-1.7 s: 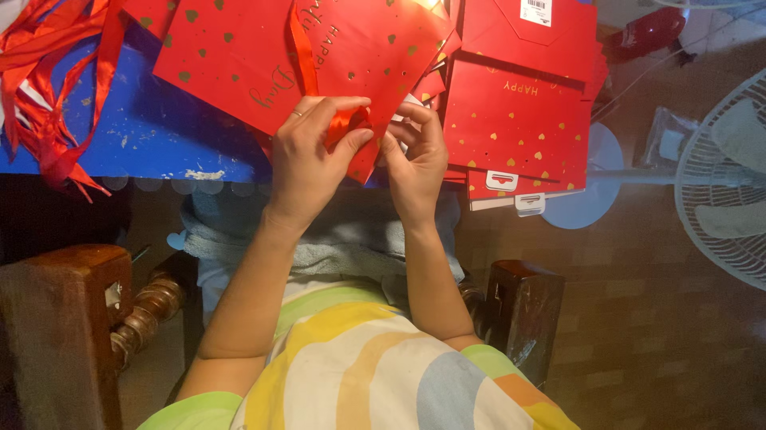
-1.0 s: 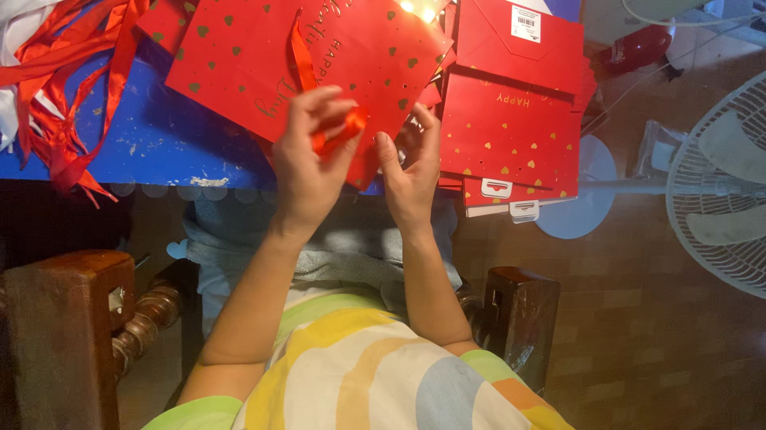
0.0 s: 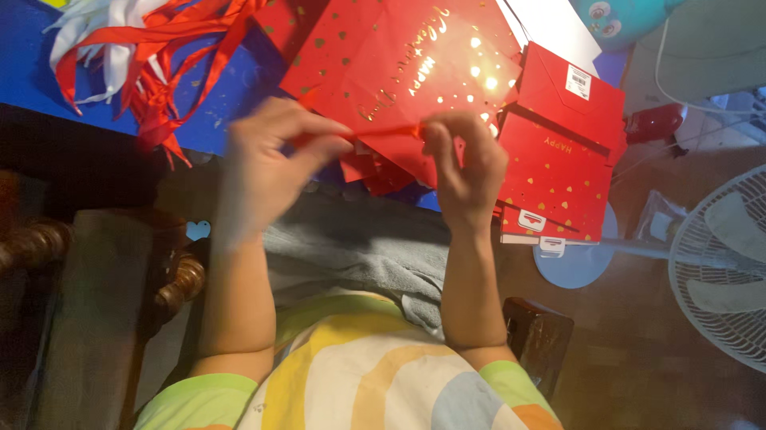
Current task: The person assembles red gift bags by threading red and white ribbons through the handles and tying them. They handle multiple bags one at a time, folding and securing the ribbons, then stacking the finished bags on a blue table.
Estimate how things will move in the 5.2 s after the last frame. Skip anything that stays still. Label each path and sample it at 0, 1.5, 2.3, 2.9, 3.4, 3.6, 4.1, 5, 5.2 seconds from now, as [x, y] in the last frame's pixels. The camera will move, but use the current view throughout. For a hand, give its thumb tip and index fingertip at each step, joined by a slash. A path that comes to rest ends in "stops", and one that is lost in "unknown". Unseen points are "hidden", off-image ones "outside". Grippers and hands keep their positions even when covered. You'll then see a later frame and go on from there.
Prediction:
red Valentine gift bag: [405, 76] outside [433, 13] [450, 17] [447, 17] [448, 17] [454, 16] stops
red satin ribbon: hidden hidden [501, 78] [509, 81] [492, 101] [483, 102] [492, 84] [476, 71] [474, 72]
left hand: [343, 150]/[336, 135] [394, 5]/outside [509, 87]/[489, 78] [512, 91]/[496, 89] [524, 76]/[497, 75] [511, 74]/[492, 79] [530, 48]/[503, 60] [486, 58]/[474, 64] [482, 63]/[469, 68]
right hand: [433, 126]/[430, 125] [596, 100]/[608, 75] [511, 93]/[559, 57] [514, 91]/[534, 64] [507, 94]/[540, 65] [504, 96]/[541, 60] [506, 99]/[569, 62] [522, 103]/[533, 79] [490, 90]/[509, 67]

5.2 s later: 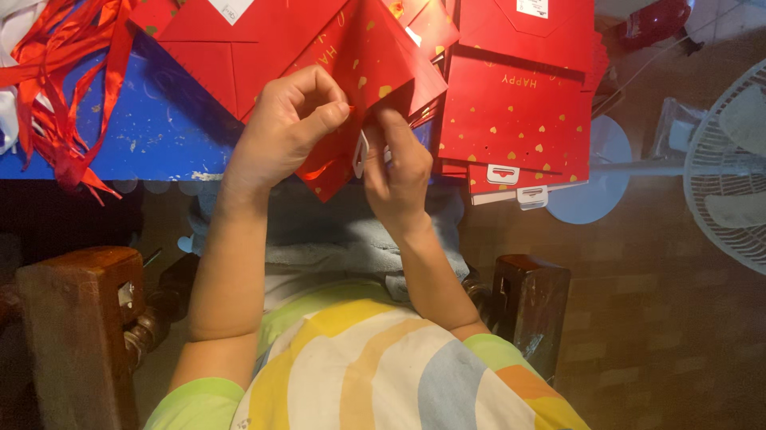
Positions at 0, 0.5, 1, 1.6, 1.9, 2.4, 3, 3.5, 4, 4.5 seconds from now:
red Valentine gift bag: [311, 60] [303, 55] [304, 55] [295, 60] [289, 62] [287, 65] stops
red satin ribbon: [352, 110] [316, 97] [308, 84] [298, 67] [316, 66] [316, 67] [311, 84] [299, 62] [248, 75] [230, 121]
left hand: [345, 109]/[336, 115] [309, 101]/[305, 107] [324, 101]/[315, 107] [310, 77]/[295, 39] [333, 155]/[309, 113] [342, 132]/[323, 123] [339, 131]/[323, 124] [345, 133]/[326, 120] [349, 135]/[330, 104] [334, 119]/[320, 105]
right hand: [368, 129]/[376, 105] [337, 105]/[337, 98] [345, 101]/[348, 100] [390, 100]/[385, 74] [417, 103]/[418, 52] [353, 137]/[402, 75] [357, 132]/[403, 76] stops

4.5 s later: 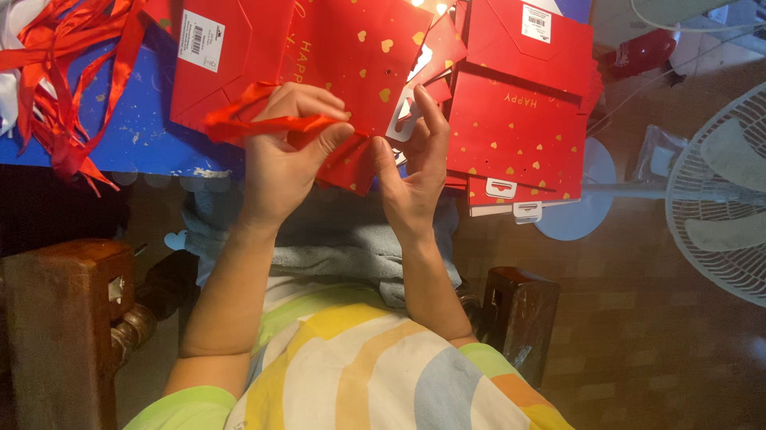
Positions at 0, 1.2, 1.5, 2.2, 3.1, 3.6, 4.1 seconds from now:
red satin ribbon: [257, 124] [250, 132] [249, 130] [251, 126] [236, 123] outside hidden
left hand: [357, 129]/[344, 114] [352, 125]/[341, 118] [352, 124]/[342, 119] [351, 128]/[344, 122] [288, 120]/[290, 111] outside [22, 77]/outside
right hand: [376, 139]/[420, 92] [368, 145]/[375, 130] [367, 143]/[375, 139] [365, 141]/[364, 118] [357, 135]/[360, 127] outside/[280, 2] unknown

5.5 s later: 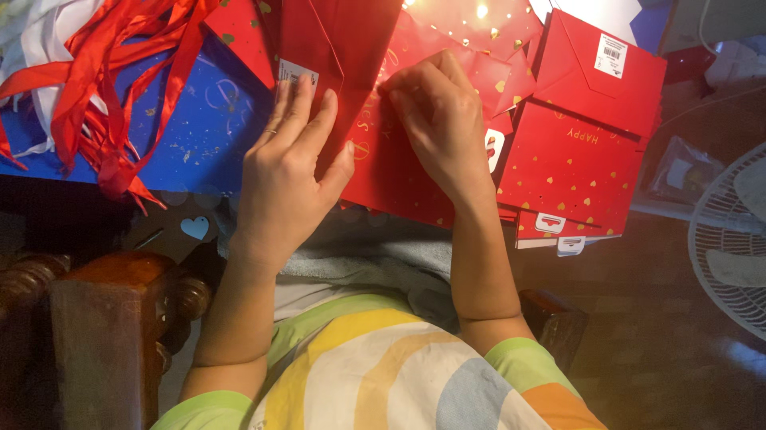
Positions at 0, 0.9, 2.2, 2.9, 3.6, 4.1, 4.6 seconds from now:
red Valentine gift bag: [377, 119] [372, 125] [404, 182] [404, 182] [404, 182] [470, 268] [546, 264]
left hand: [349, 147]/[332, 94] [349, 145]/[328, 91] [444, 295]/[429, 295] [453, 306]/[439, 302] [491, 301]/[510, 258] outside outside
right hand: [397, 93]/[393, 85] [375, 103]/[381, 92] [474, 275]/[452, 260] [491, 284]/[484, 273] [549, 327]/[533, 317] outside outside

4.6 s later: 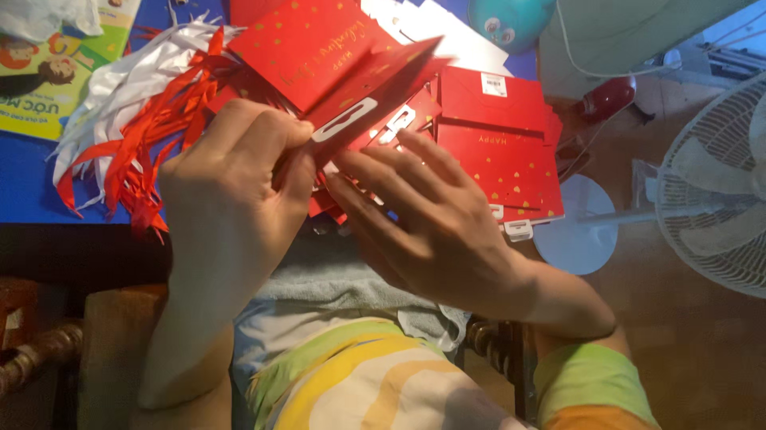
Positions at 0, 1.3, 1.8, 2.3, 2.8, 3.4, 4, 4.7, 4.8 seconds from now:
red Valentine gift bag: [365, 96] [343, 119] [337, 97] [314, 83] [345, 111] [362, 98] [353, 89] stops
white cardboard insert: hidden hidden hidden hidden hidden [521, 116] [483, 78] [467, 43] [467, 43]
left hand: [306, 149]/[299, 136] [232, 96]/[243, 76] [274, 89]/outside [211, 89]/outside [253, 108]/outside [293, 144]/[356, 81] [451, 187]/[474, 163] [481, 125]/[499, 86] [480, 123]/[501, 82]
right hand: [352, 220]/[337, 177] [312, 145]/[289, 103] [308, 137]/[267, 69] [327, 117]/[313, 106] [352, 100]/[357, 100] [554, 140]/[545, 142] [510, 68]/[507, 74] [512, 16]/[486, 15] [508, 21]/[482, 16]

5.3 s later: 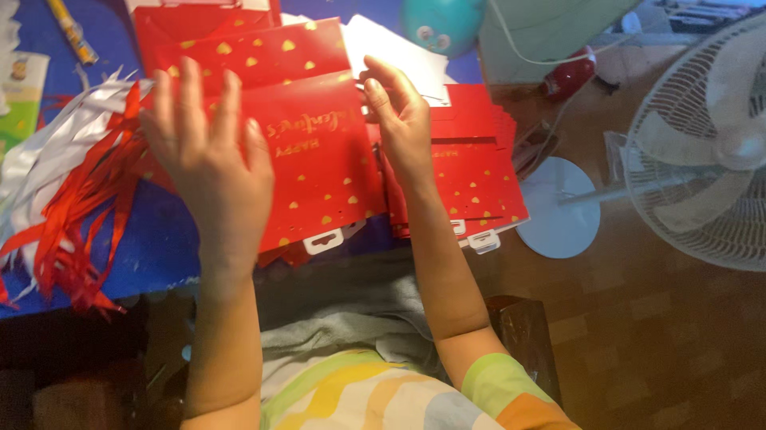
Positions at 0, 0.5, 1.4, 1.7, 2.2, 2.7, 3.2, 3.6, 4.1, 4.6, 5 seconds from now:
red Valentine gift bag: [293, 137] [268, 141] [281, 160] [285, 161] [285, 168] [379, 159] [463, 147] stops
red Valentine gift bag: hidden hidden [184, 91] [184, 91] [184, 91] [184, 91] [184, 91] [279, 125] [277, 131] [252, 133] [252, 118]
left hand: [257, 127]/[234, 77] [233, 95]/[183, 23] [252, 165]/[237, 142] [288, 190]/[245, 147] [308, 281]/[268, 181] [381, 264]/[389, 188] [431, 251]/[435, 192] [337, 166]/[294, 122] [295, 166]/[286, 160] [331, 184]/[306, 172] [332, 165]/[315, 168]
right hand: [369, 79]/[366, 55] [279, 76]/[250, 10] [281, 155]/[279, 135] [288, 178]/[287, 138] [348, 218]/[364, 174] [465, 192]/[471, 180] [499, 187]/[498, 168] [396, 196]/[388, 182] [397, 203]/[389, 190] [365, 171]/[361, 152] [349, 163]/[353, 140]

